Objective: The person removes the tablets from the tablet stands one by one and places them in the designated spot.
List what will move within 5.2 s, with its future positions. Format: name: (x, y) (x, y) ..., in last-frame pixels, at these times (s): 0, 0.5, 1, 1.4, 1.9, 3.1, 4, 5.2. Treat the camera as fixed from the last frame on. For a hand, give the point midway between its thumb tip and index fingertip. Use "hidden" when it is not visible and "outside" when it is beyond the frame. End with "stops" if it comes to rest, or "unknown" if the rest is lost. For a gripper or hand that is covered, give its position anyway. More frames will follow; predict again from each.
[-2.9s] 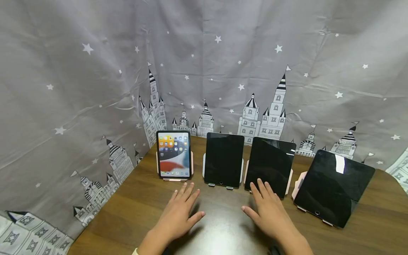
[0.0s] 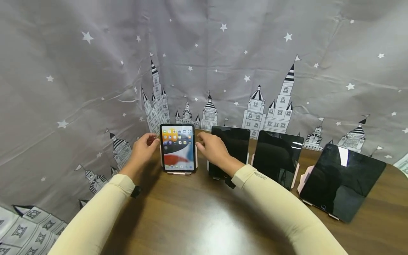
small tablet with lit screen: (178, 148) (178, 148) (178, 148) (177, 148) (177, 149) (175, 151) (175, 169) (169, 191)
left hand: (157, 138) (159, 135) (159, 135) (159, 135) (159, 137) (155, 141) (157, 154) (155, 173)
right hand: (197, 140) (195, 139) (194, 138) (194, 137) (194, 137) (192, 140) (195, 157) (191, 177)

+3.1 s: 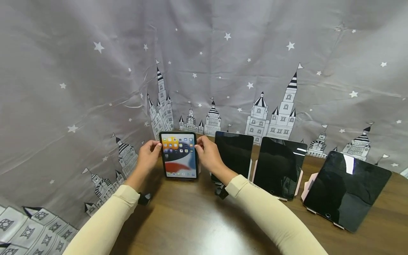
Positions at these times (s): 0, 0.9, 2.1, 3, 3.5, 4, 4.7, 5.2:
small tablet with lit screen: (178, 155) (179, 174) (173, 195) (171, 203) (170, 207) stops
left hand: (160, 145) (161, 158) (159, 177) (158, 186) (158, 190) stops
right hand: (196, 144) (198, 161) (194, 182) (193, 191) (193, 194) (193, 196) stops

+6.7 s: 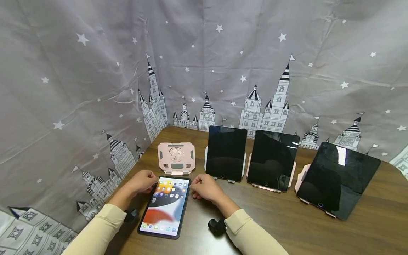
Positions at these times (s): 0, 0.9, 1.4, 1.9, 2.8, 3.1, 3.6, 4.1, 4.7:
black tablet with dark screen: (226, 153) (226, 153) (226, 153) (226, 153) (226, 153) (226, 154) (226, 155) (226, 155) (219, 165)
left hand: (157, 182) (197, 151) (204, 138) (207, 137) (209, 135) (209, 135) (209, 136) (208, 137) (202, 145)
right hand: (192, 188) (233, 154) (245, 146) (248, 141) (247, 139) (248, 140) (248, 140) (248, 141) (241, 148)

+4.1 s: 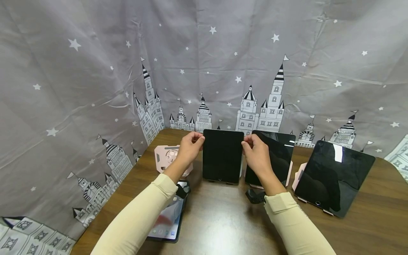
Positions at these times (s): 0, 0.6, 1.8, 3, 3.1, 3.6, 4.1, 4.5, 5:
black tablet with dark screen: (222, 156) (216, 166) (208, 183) (204, 201) (205, 201) (204, 208) (203, 212) stops
left hand: (205, 138) (198, 146) (191, 160) (188, 176) (188, 177) (187, 183) (188, 187) stops
right hand: (244, 141) (238, 149) (230, 163) (227, 179) (227, 181) (227, 187) (227, 192) stops

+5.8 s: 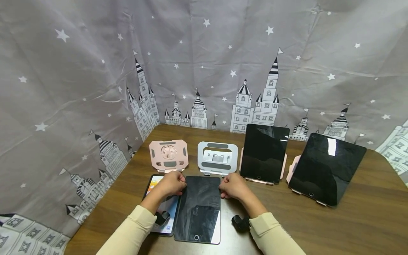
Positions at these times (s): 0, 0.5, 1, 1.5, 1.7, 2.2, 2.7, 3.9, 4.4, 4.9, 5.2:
left hand: (185, 186) (185, 186) (184, 187) (194, 181) (211, 171) (239, 147) (246, 133) (248, 134) stops
right hand: (222, 190) (222, 192) (222, 194) (223, 190) (233, 179) (271, 158) (291, 141) stops

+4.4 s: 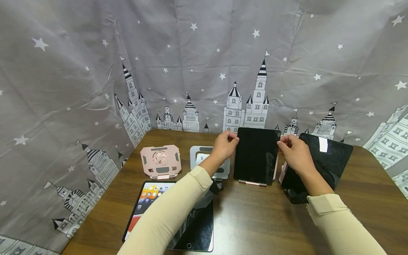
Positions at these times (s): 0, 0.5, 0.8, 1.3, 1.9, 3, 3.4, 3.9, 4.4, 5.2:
black tablet with dark screen: (256, 156) (256, 156) (258, 154) (254, 157) (250, 165) (239, 186) (236, 193) (237, 203) (238, 214) (238, 220)
left hand: (239, 138) (239, 140) (240, 138) (236, 141) (230, 147) (219, 166) (218, 171) (217, 181) (216, 193) (215, 199)
right hand: (281, 142) (282, 143) (284, 141) (280, 143) (275, 150) (262, 168) (259, 174) (258, 184) (258, 196) (257, 202)

